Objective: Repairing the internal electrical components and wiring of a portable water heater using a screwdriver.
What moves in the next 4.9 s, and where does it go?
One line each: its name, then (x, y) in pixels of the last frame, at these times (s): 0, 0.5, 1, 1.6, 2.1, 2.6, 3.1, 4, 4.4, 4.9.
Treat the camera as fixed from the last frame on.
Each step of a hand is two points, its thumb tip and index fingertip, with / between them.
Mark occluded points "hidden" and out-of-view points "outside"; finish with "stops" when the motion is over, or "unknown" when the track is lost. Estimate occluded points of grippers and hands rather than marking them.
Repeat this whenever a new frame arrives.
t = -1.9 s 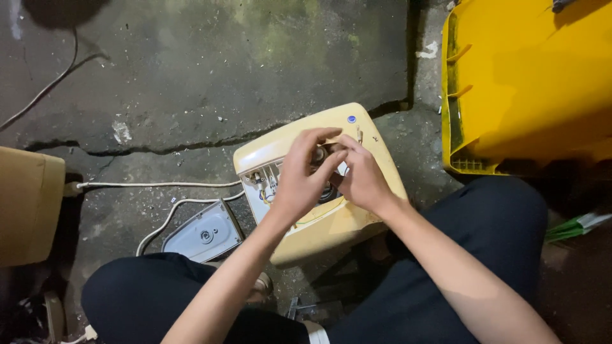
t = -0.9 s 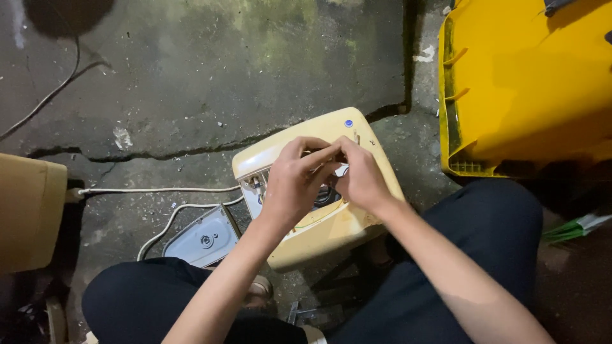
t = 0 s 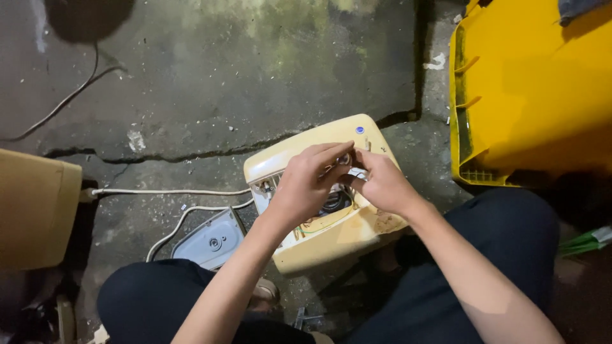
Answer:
screwdriver with grey and white handle: (342, 161) (346, 161) (345, 160) (345, 159) (360, 173) (350, 164) (349, 165) (348, 166) (353, 169) (332, 167)
left hand: (348, 170)/(353, 146) (347, 166)/(352, 147) (349, 173)/(357, 159) (348, 166)/(351, 149) (351, 180)/(363, 166) (348, 167)/(359, 152) (345, 170)/(356, 158) (346, 173)/(346, 152) (351, 183)/(351, 156) (336, 180)/(348, 151)
right hand: (343, 182)/(339, 171) (338, 177)/(347, 159) (342, 191)/(333, 176) (338, 181)/(341, 157) (347, 186)/(336, 156) (343, 182)/(337, 160) (339, 179)/(338, 170) (344, 183)/(353, 170) (344, 185)/(344, 174) (337, 187)/(333, 170)

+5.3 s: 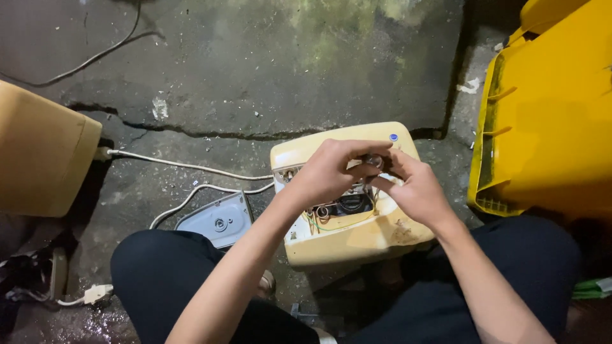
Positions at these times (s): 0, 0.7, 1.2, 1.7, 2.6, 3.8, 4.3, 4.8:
screwdriver with grey and white handle: (373, 165) (373, 173) (389, 173) (387, 168) (398, 165) (383, 166) (388, 174) (371, 181)
left hand: (376, 171)/(389, 150) (383, 182)/(399, 165) (396, 189)/(396, 160) (388, 177)/(397, 161) (383, 170)/(386, 148) (262, 183)/(267, 171) (371, 218)/(362, 220) (380, 213)/(373, 218)
right hand: (369, 184)/(371, 159) (367, 193)/(366, 183) (378, 178)/(379, 171) (367, 184)/(376, 168) (378, 172)/(384, 155) (375, 177)/(374, 148) (383, 168)/(407, 159) (375, 175)/(386, 177)

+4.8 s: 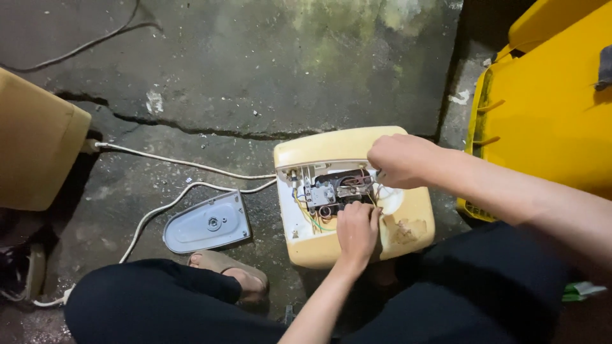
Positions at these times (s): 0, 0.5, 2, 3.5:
screwdriver with grey and white handle: (379, 176) (387, 176) (383, 180) (394, 204)
left hand: (381, 209)/(374, 214) (380, 207)/(374, 212) (349, 195)/(339, 182) (272, 190)/(271, 173)
right hand: (383, 171)/(394, 173) (406, 185)/(395, 167) (389, 193)/(391, 183) (397, 209)/(394, 212)

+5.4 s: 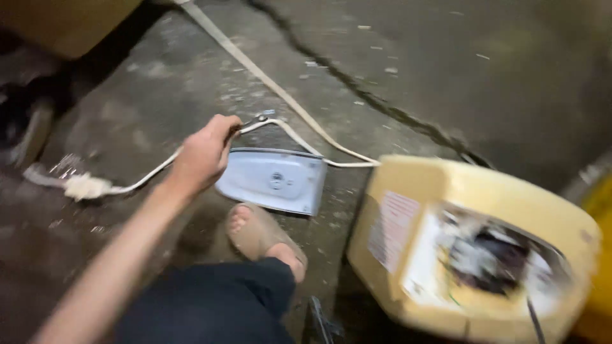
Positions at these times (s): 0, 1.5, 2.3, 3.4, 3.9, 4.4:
small metal wrench: (245, 127) (293, 194) (299, 197) (331, 176) (337, 179) (347, 182)
left hand: (228, 137)/(237, 125) (310, 190)/(315, 187) (320, 194)/(321, 190) (342, 181)/(344, 182) (345, 184)/(347, 184) (344, 189)/(346, 184)

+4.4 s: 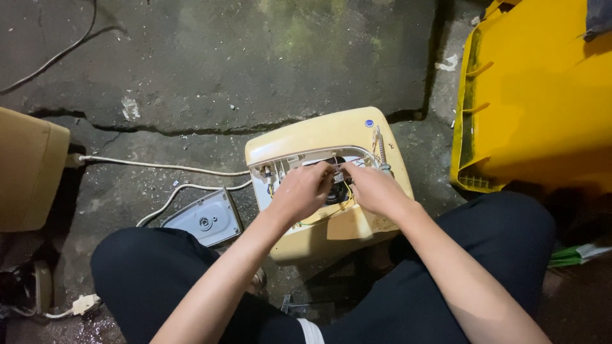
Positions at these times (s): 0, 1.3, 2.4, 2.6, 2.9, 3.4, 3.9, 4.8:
left hand: (327, 181)/(329, 175) (326, 180)/(322, 190) (330, 177)/(330, 176) (330, 177)/(330, 177) (327, 175)/(328, 173) (331, 177)/(331, 172) (331, 177)/(329, 176) (326, 179)/(328, 179)
right hand: (355, 187)/(348, 171) (341, 181)/(340, 175) stops

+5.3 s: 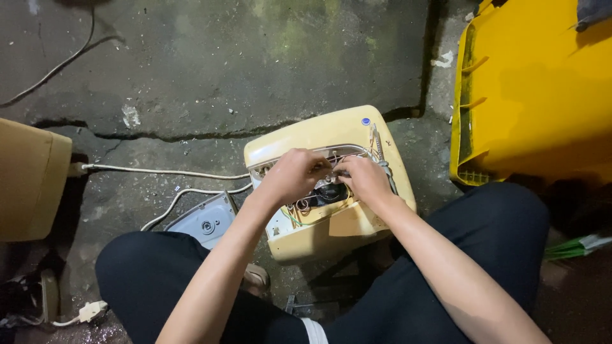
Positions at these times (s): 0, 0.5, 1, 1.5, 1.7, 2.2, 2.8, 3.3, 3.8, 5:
small metal wrench: (322, 171) (309, 171) (276, 207) (287, 205) (286, 203) (312, 172) (316, 168) (318, 170) (313, 169) (324, 173)
left hand: (325, 175)/(324, 175) (316, 163)/(312, 170) (310, 197)/(313, 194) (321, 204)/(319, 197) (319, 201)/(320, 196) (316, 175)/(314, 169) (320, 174)/(316, 163) (317, 171)/(316, 164) (318, 173)/(313, 165) (321, 179)/(325, 173)

